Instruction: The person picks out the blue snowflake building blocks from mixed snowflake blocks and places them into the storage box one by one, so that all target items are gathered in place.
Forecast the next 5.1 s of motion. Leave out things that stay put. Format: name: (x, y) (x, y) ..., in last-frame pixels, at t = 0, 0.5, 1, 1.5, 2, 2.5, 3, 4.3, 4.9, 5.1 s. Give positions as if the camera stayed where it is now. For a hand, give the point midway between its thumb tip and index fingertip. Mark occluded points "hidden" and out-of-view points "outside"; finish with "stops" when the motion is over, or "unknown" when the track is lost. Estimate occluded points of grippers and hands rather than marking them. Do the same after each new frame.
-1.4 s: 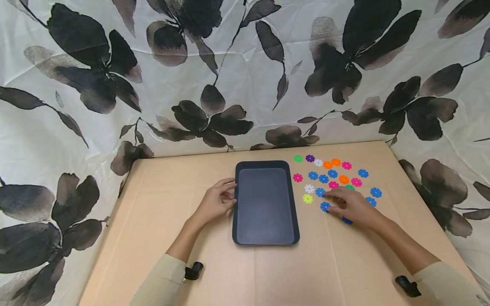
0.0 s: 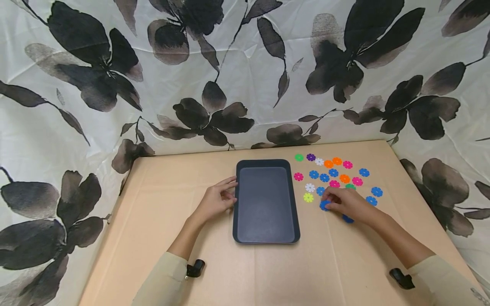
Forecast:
blue snowflake block: (325, 205) (313, 191) (293, 191) (272, 200) (260, 213) (252, 221) (248, 227) (245, 229) stops
right hand: (325, 205) (314, 192) (293, 191) (272, 200) (259, 215) (251, 221) (247, 228) (252, 221) (295, 200) (310, 197)

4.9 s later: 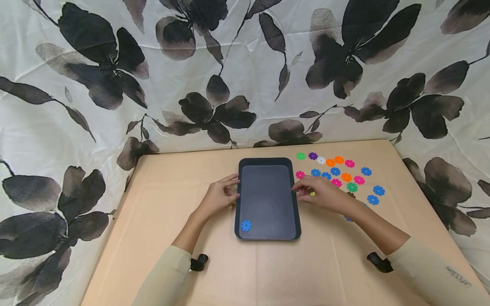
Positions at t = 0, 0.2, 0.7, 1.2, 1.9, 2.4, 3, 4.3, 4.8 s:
blue snowflake block: (348, 218) (348, 218) (348, 218) (348, 218) (349, 214) (348, 217) (343, 210) (281, 181) (263, 194)
right hand: (295, 197) (311, 194) (338, 201) (347, 214) (349, 217) (348, 220) (344, 212) (281, 181) (262, 193)

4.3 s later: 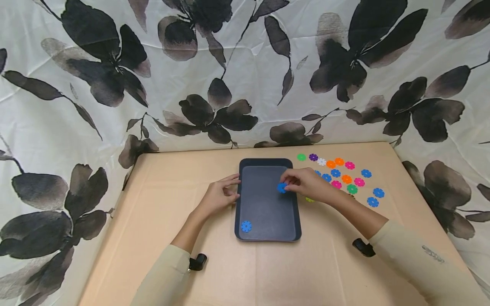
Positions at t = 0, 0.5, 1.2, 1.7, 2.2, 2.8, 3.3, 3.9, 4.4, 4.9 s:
blue snowflake block: (283, 188) (264, 200) (249, 208) stops
right hand: (282, 188) (263, 199) (247, 208) (246, 208) (247, 207) (257, 202) (286, 194) (329, 196) (354, 204) (362, 214)

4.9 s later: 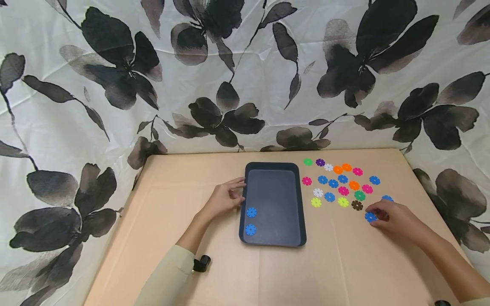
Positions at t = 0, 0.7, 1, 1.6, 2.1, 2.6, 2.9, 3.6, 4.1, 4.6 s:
blue snowflake block: (371, 217) (373, 217) (373, 218) (355, 200) (328, 183) (295, 179) (280, 181) (257, 189) (255, 193) (253, 194)
right hand: (369, 221) (372, 221) (374, 221) (358, 201) (332, 185) (298, 178) (280, 180) (256, 187) (254, 191) (253, 192)

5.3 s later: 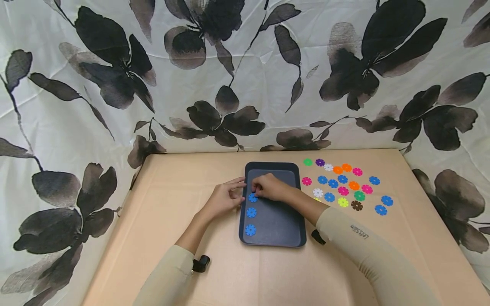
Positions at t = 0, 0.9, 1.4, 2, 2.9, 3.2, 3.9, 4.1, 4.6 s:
blue snowflake block: (329, 197) (329, 197) (329, 197) (329, 197) (329, 197) (329, 193) (314, 177) (301, 175) (276, 176)
right hand: (252, 195) (274, 184) (303, 183) (329, 195) (329, 199) (329, 192) (316, 176) (303, 174) (276, 173)

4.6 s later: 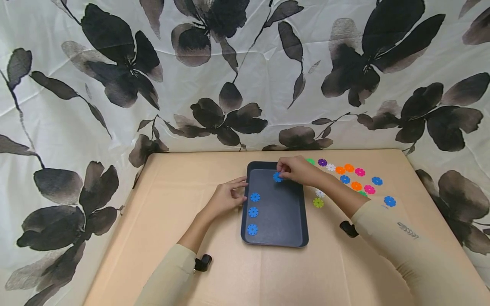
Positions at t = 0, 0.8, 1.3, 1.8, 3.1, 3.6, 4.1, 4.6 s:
blue snowflake block: (278, 177) (258, 176) (257, 180) stops
right hand: (279, 174) (258, 174) (258, 178) (257, 179) (274, 172) (314, 172) (357, 185) (379, 201)

